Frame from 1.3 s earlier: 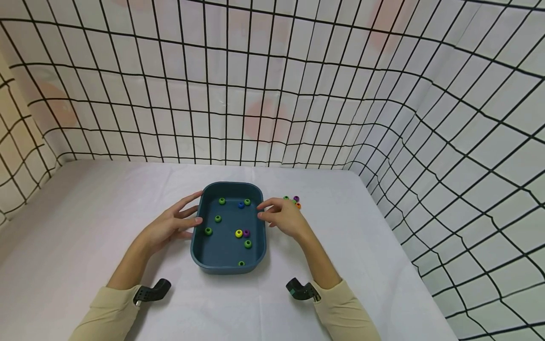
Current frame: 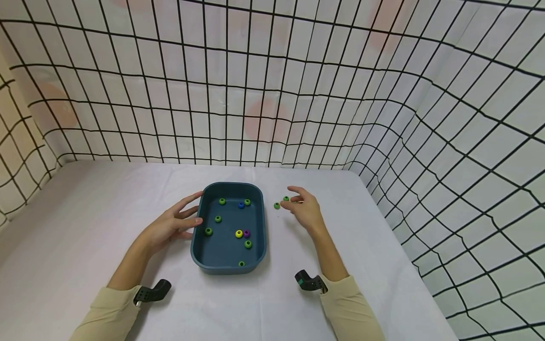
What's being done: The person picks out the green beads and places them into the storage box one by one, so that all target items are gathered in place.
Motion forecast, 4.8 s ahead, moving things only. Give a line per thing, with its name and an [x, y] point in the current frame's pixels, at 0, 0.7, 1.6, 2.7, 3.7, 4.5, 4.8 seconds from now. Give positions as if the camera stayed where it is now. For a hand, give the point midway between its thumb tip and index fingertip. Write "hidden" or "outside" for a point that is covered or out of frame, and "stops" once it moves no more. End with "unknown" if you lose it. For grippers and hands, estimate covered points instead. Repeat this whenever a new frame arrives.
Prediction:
right hand: [287, 194] [295, 197] [297, 203] [296, 205] [297, 211] stops

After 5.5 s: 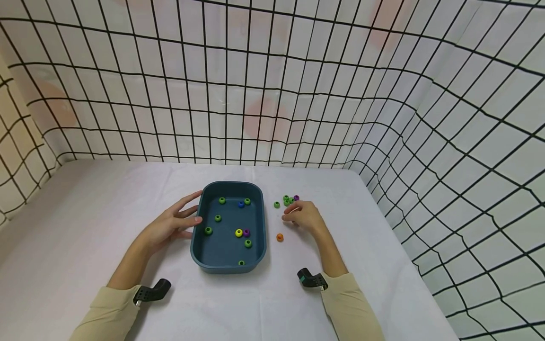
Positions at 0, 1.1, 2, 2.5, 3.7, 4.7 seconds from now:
orange bead: [279, 237] [279, 230] [266, 210] [261, 210] [257, 213] [253, 222]
right hand: [287, 215] [283, 231] [268, 211] [262, 212] stops

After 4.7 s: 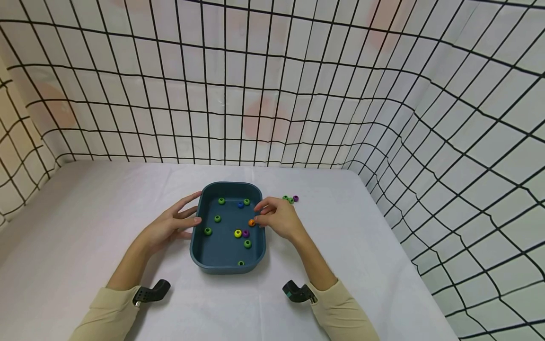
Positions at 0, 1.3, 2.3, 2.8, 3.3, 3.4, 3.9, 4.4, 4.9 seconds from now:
right hand: [260, 215] [286, 196] [295, 197] [295, 199] [295, 201] stops

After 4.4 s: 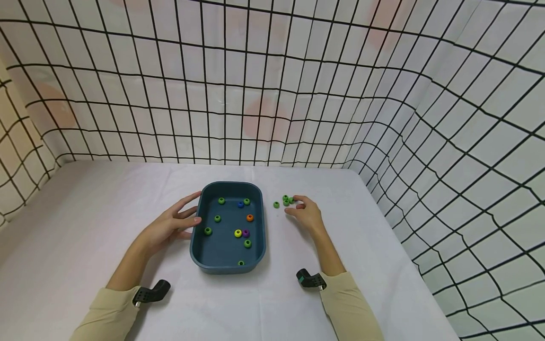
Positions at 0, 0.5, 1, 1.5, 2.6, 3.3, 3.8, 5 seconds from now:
green bead: [290, 200] [290, 200] [290, 200] [288, 209] [284, 212] [277, 210] [259, 208] [250, 217]
right hand: [293, 203] [294, 203] [291, 204] [290, 208] [288, 213] [281, 209] [264, 207] [254, 216]

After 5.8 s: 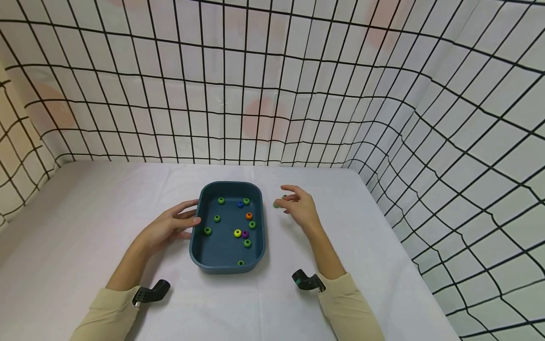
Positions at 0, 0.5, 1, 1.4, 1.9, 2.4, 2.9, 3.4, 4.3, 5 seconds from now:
green bead: [282, 204] [282, 204] [282, 204] [282, 204] [282, 208] [281, 213] [275, 213] [259, 211] [251, 234] [251, 234]
right hand: [281, 193] [291, 197] [288, 202] [286, 204] [285, 208] [284, 213] [280, 212] [262, 211] [271, 199] [277, 207]

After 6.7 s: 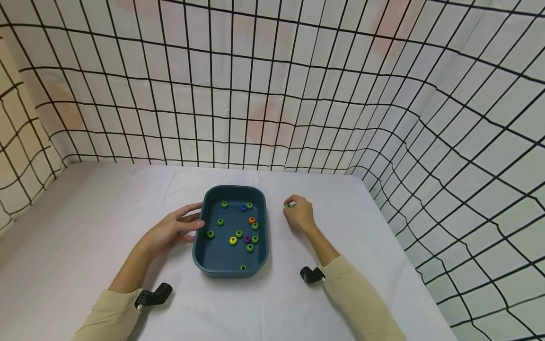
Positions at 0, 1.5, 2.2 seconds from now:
green bead: [289, 205] [249, 232] [249, 232]
right hand: [288, 206] [299, 198] [294, 203]

